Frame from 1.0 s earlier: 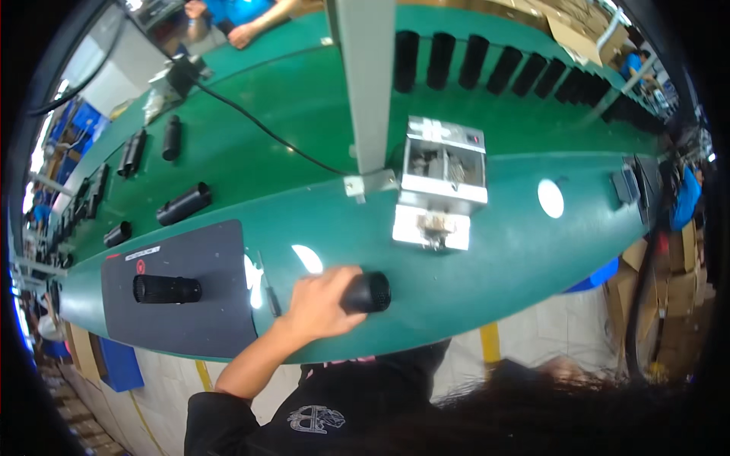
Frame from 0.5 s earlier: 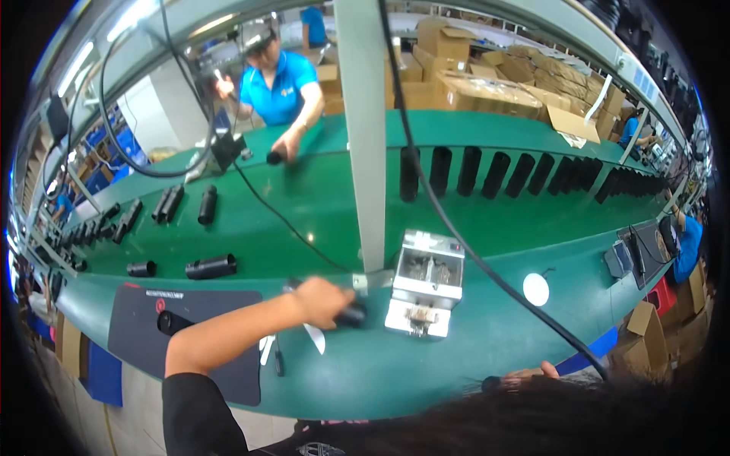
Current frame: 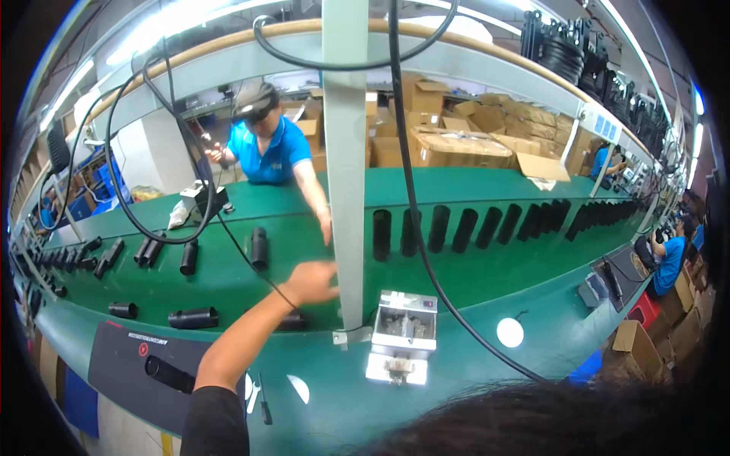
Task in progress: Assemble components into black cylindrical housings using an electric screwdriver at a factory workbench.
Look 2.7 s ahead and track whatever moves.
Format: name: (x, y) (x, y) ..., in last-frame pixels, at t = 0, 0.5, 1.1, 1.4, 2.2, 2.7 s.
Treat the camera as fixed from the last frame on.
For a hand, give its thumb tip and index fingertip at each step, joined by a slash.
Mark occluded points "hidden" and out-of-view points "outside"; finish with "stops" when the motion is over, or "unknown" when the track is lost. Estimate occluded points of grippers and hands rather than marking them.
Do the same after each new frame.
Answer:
black cylindrical housing: (381, 234) (369, 243) (273, 370) (324, 419) (327, 429) (326, 426)
black corded electric screwdriver: hidden hidden (508, 413) (462, 393) (377, 434) (372, 426)
left hand: (341, 292)/(336, 270) (372, 249)/(364, 233) (268, 367)/(255, 349) (340, 423)/(322, 403) (340, 425)/(327, 408) (337, 425)/(326, 408)
right hand: (502, 423)/(524, 415) (480, 419)/(501, 407) (496, 408)/(518, 393) (432, 385)/(457, 363) outside/(403, 445) (362, 447)/(390, 430)

